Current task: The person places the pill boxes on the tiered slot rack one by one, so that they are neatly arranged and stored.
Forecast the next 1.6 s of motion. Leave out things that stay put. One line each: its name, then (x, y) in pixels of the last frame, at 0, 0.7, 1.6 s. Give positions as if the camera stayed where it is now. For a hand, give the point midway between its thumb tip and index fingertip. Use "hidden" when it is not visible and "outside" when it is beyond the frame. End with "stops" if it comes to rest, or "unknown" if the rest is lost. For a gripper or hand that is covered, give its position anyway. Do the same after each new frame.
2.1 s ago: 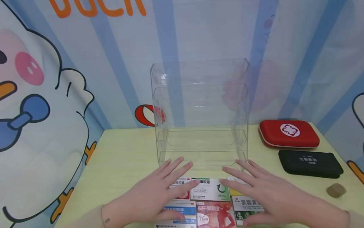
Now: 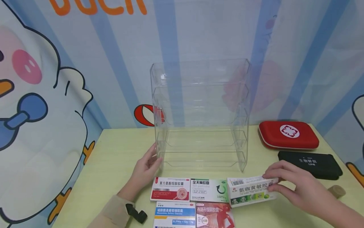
white pill box with green leaf strip: (252, 191) (205, 131) (188, 62)
right hand: (259, 180) (218, 127) (203, 66)

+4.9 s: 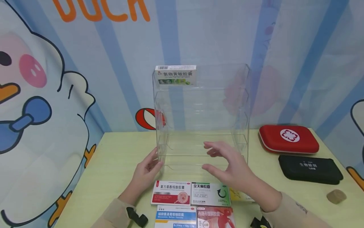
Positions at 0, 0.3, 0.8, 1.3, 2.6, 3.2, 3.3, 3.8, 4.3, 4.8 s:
red pill box: (216, 218) (216, 218) (216, 218) (216, 218) (217, 218) (216, 218) (216, 217) (218, 194) (222, 138) (227, 91)
right hand: (201, 152) (206, 172) (208, 193) (213, 206) (216, 212) (215, 207) (215, 205) (219, 183) (228, 135) (234, 89)

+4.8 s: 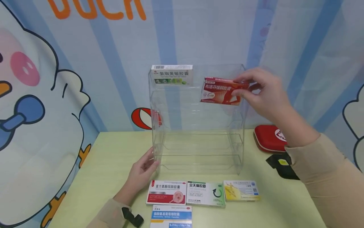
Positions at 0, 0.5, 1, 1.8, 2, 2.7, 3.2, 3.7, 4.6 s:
red pill box: (222, 91) (220, 57) (222, 62) (222, 74) stops
right hand: (229, 89) (229, 60) (228, 62) (228, 72) (228, 72) (231, 78) (216, 102) (194, 138) (178, 186)

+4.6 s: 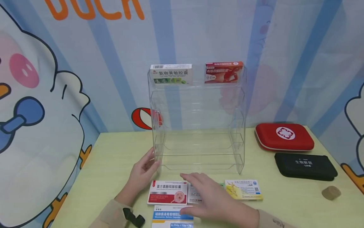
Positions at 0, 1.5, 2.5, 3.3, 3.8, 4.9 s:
blue and white pill box: (172, 218) (173, 217) (172, 218) (173, 217) (180, 190) (187, 98)
right hand: (179, 186) (179, 208) (178, 211) (181, 204) (188, 178) (198, 99)

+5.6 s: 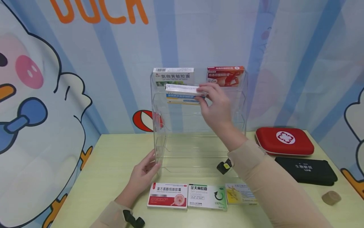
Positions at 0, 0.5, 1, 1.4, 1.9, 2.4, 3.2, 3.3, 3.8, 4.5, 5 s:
blue and white pill box: (185, 94) (179, 98) (178, 100) stops
right hand: (195, 95) (190, 98) (187, 98) (187, 98) (188, 99) (196, 110) (214, 157) (216, 161) (227, 176) (235, 182) (236, 184)

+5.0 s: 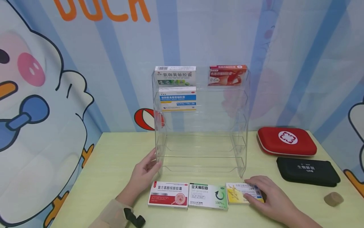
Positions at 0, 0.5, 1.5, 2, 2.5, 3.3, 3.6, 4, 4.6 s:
yellow and white pill box: (245, 193) (245, 192) (246, 187) (243, 164) (238, 135) (225, 91) (222, 91) (221, 95) (220, 100)
right hand: (237, 183) (237, 183) (243, 178) (241, 158) (241, 132) (230, 91) (226, 91) (224, 95) (222, 99)

